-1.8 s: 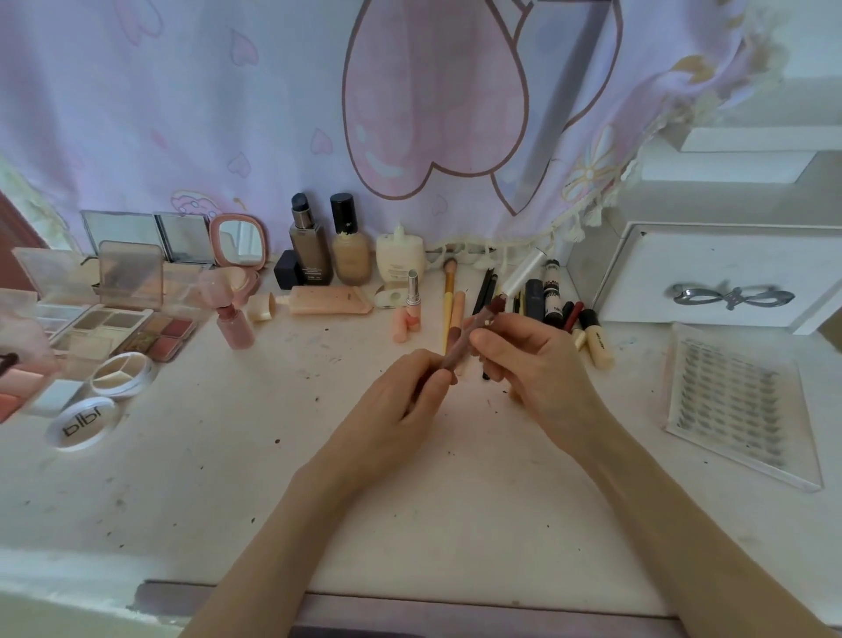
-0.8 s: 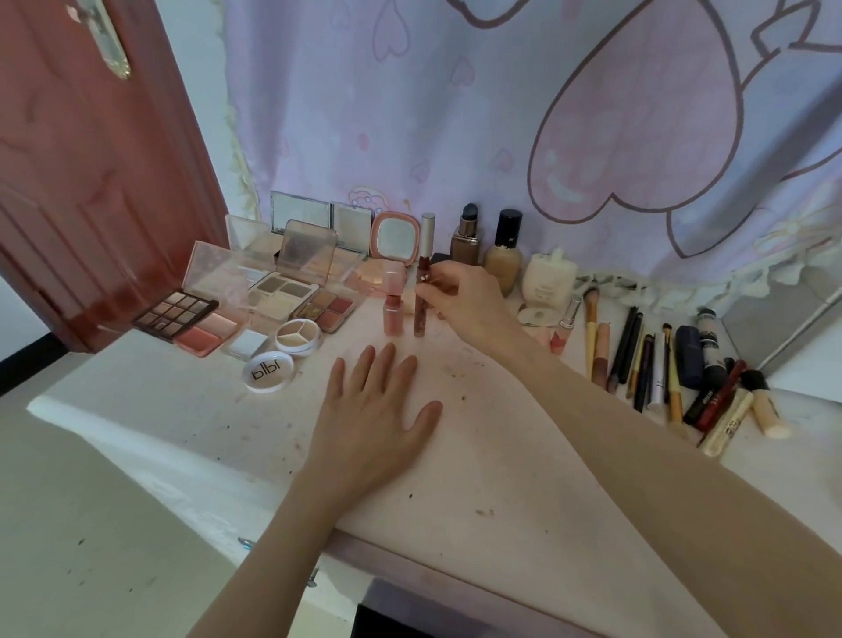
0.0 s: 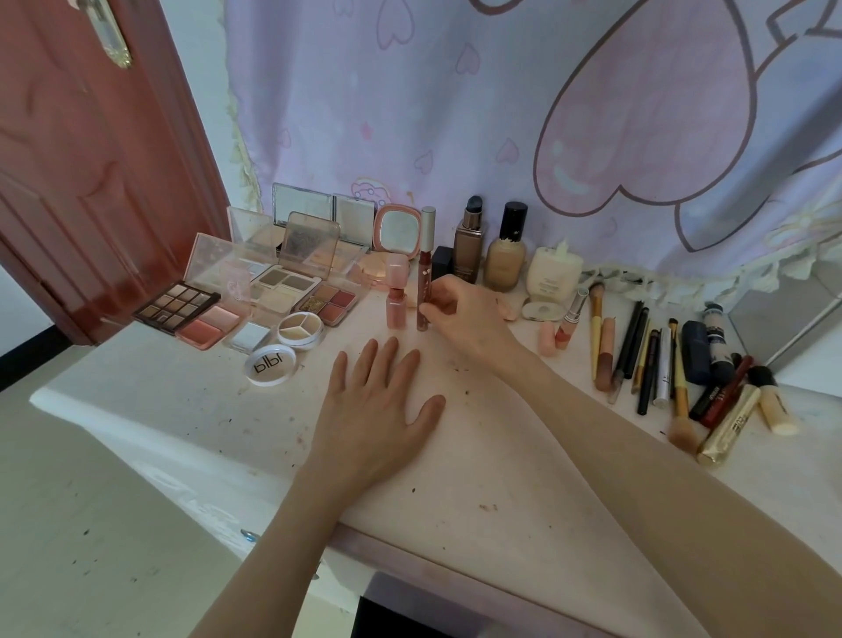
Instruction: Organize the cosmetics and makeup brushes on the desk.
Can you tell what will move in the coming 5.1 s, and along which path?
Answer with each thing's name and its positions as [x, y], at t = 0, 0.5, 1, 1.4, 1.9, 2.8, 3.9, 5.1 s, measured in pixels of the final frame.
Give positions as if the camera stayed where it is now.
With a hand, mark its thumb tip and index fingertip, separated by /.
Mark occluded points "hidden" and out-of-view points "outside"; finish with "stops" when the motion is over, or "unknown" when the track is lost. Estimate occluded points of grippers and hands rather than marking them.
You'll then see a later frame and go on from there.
peach lip gloss with dusty pink cap: [605, 353] [605, 353] [605, 353] [609, 347] [635, 332] [583, 370] [584, 370] [597, 341]
left hand: [435, 391]/[414, 338] [442, 395]/[436, 350] [534, 395]/[527, 350] [534, 396]/[529, 349] [535, 395]/[528, 350] [548, 373]/[531, 373] [534, 374]/[524, 392] [529, 372]/[544, 391]
right hand: [421, 305]/[418, 294] [476, 336]/[472, 314] [587, 361]/[615, 359] [598, 352]/[620, 355] [647, 334]/[659, 361] [633, 354]/[595, 365] [630, 353]/[612, 348] [567, 358]/[559, 350]

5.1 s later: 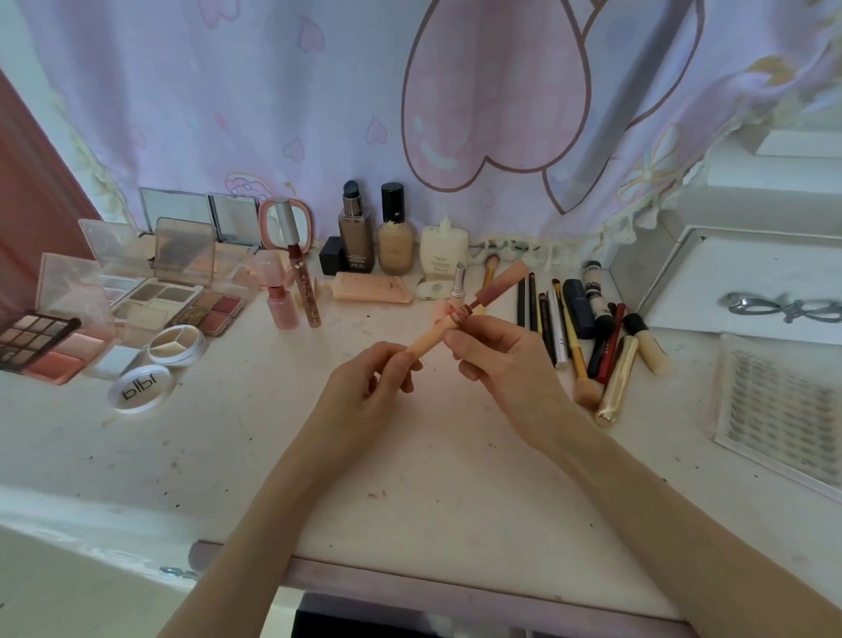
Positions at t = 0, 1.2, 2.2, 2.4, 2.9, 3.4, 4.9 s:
peach lip gloss with dusty pink cap: [463, 313] [328, 268] stops
white lip tint with black lettered cap: [599, 306] [599, 306] [599, 306] [599, 306] [599, 306] [621, 294] [443, 370]
left hand: [408, 353]/[424, 369] [319, 380]/[294, 331] [363, 399]/[365, 355] [428, 396]/[422, 346] [439, 383]/[433, 335] [440, 382]/[434, 334] [424, 369]/[413, 408]
right hand: [443, 333]/[432, 327] [326, 285]/[333, 288] [403, 327]/[397, 320] [507, 310]/[502, 310] [592, 309]/[613, 308] [633, 293]/[633, 302] [465, 358]/[448, 346]

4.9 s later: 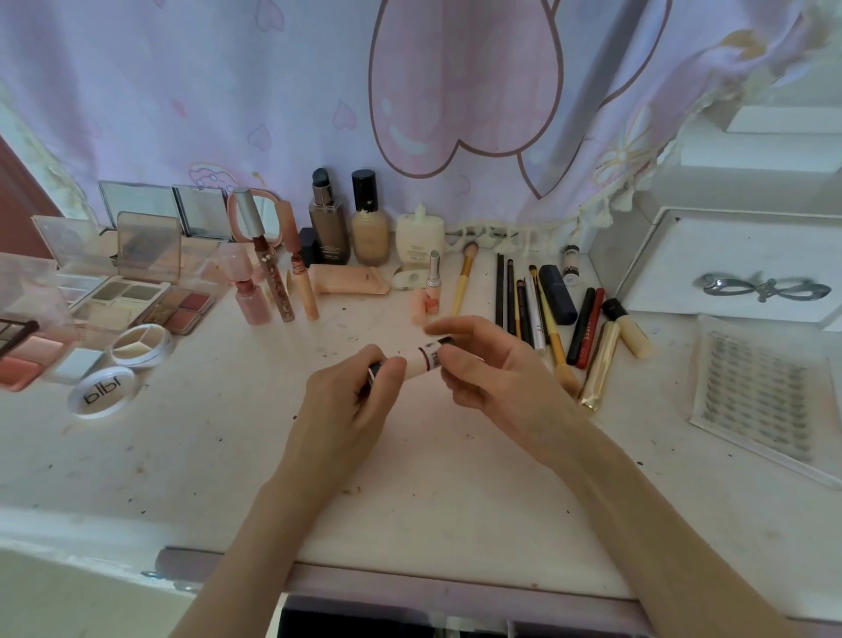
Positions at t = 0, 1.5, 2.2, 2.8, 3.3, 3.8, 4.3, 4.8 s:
white lip tint with black lettered cap: [414, 362] [411, 327] [354, 285] [330, 286] stops
navy lipstick: [558, 295] [558, 295] [558, 295] [558, 295] [558, 295] [558, 295] [557, 282] [461, 361]
left hand: [395, 361]/[385, 402] [397, 360]/[406, 352] [311, 377]/[298, 341] [311, 377]/[297, 323] [328, 387]/[314, 334] [411, 372]/[405, 325] [411, 372]/[407, 325] [425, 363]/[422, 320]
right hand: [438, 348]/[421, 337] [419, 352]/[413, 329] [345, 299]/[342, 289] [324, 298]/[325, 288] [351, 319]/[355, 300] [560, 267]/[567, 269] [554, 285]/[571, 299] [455, 351]/[447, 368]

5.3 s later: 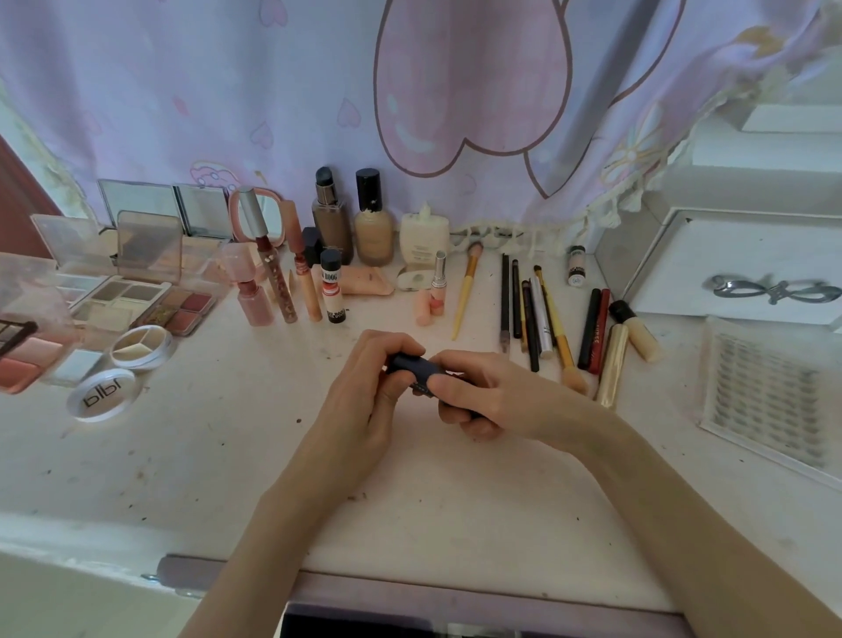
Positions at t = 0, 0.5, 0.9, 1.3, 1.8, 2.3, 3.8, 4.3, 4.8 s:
navy lipstick: [437, 381] [458, 356] [447, 352] [431, 359] [433, 352] [430, 370] stops
navy lipstick cap: [405, 366] [374, 341] [394, 358] [411, 362] [414, 349] stops
white lip tint with black lettered cap: [576, 266] [576, 266] [576, 266] [576, 266] [576, 266] [576, 266] [406, 348] [407, 353] [420, 348]
left hand: [404, 367]/[422, 349] [379, 341]/[361, 335] [409, 342]/[390, 345] [408, 369]/[411, 339] [408, 361]/[412, 333] [381, 362]/[387, 321] [390, 357]/[396, 341] [388, 353]/[390, 346] [405, 367]/[404, 354]
right hand: [420, 379]/[417, 395] [449, 367]/[427, 348] [435, 342]/[453, 353] [419, 375]/[424, 341] [439, 362]/[433, 319] [532, 276]/[532, 259] [429, 319]/[410, 346] [431, 333]/[419, 351] [449, 321]/[430, 330]

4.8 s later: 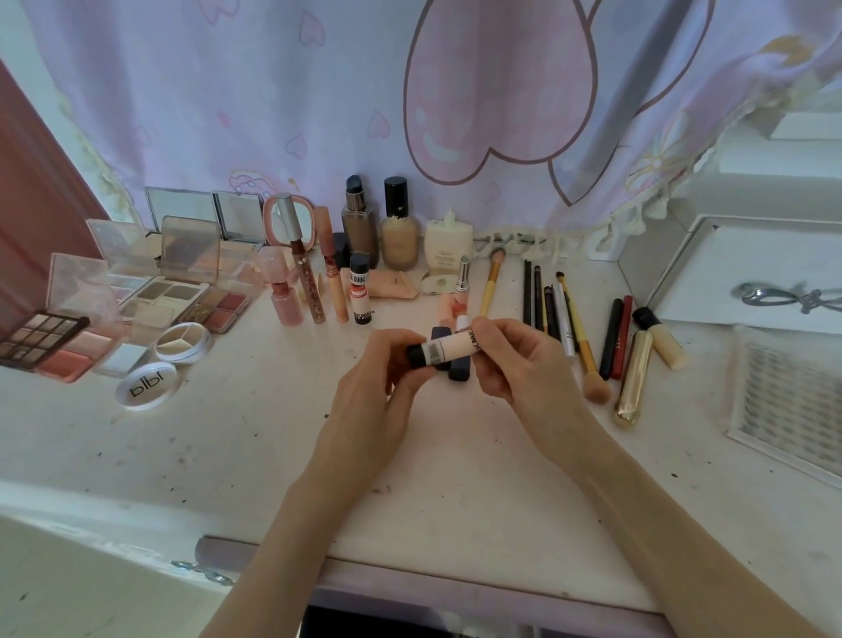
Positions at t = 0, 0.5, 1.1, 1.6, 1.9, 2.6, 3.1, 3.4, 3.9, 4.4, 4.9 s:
white lip tint with black lettered cap: [445, 349] [443, 357] [431, 352] [433, 351] [420, 352] [421, 307] [386, 292] stops
cream tube with black cap: [659, 338] [659, 338] [659, 338] [659, 338] [659, 338] [659, 338] [659, 338] [659, 338] [659, 338] [661, 333] [680, 322]
left hand: [429, 366]/[430, 353] [439, 365]/[425, 360] [392, 338]/[413, 375] [389, 334]/[402, 376] [386, 333]/[396, 316] [370, 359]/[381, 336] [358, 371]/[346, 322] [358, 373]/[347, 323] [364, 366]/[373, 352] [582, 448]/[578, 378] [578, 446]/[577, 380]
right hand: [473, 323]/[454, 331] [458, 335]/[453, 346] [467, 337]/[447, 328] [463, 354]/[447, 333] [445, 357]/[446, 352] [414, 331]/[416, 319] [390, 307]/[394, 301] [387, 309]/[390, 301] [480, 323]/[473, 319] [664, 338]/[674, 327] [685, 330]/[688, 336]

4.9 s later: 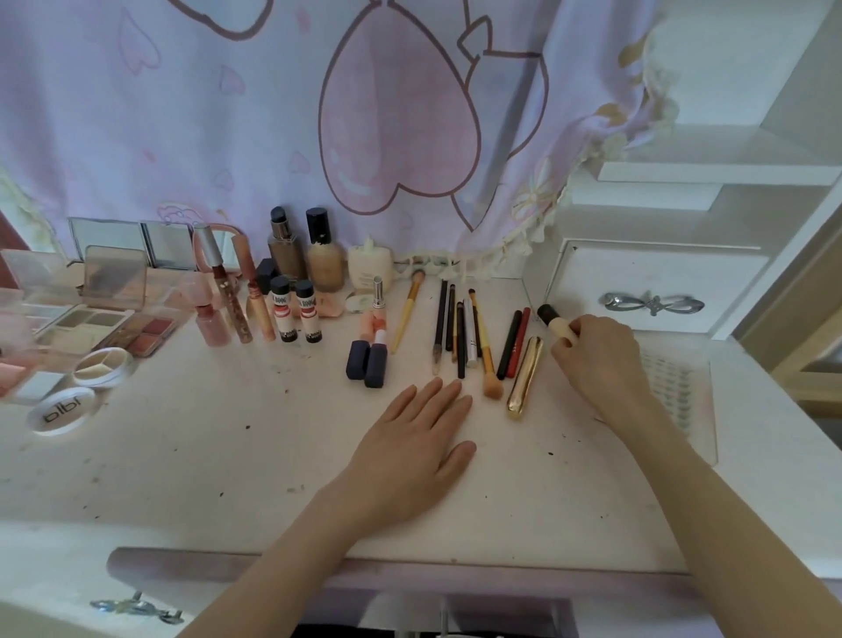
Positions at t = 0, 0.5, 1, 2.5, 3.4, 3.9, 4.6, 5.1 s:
cream tube with black cap: [559, 326] [437, 371] [328, 362] [320, 368] [322, 362] [351, 326] [328, 316] [328, 317]
left hand: [472, 435]/[474, 380] [426, 378]/[428, 361] [299, 321]/[308, 350] [301, 348]/[310, 339] [300, 331]/[308, 300] [271, 388]/[282, 356] [269, 382]/[282, 351] [268, 382]/[281, 350]
right hand: [563, 333]/[568, 338] [450, 354]/[439, 380] [338, 357]/[328, 368] [331, 381]/[318, 368] [326, 388]/[323, 366] [340, 345]/[344, 325] [325, 330]/[327, 318] [331, 328]/[327, 322]

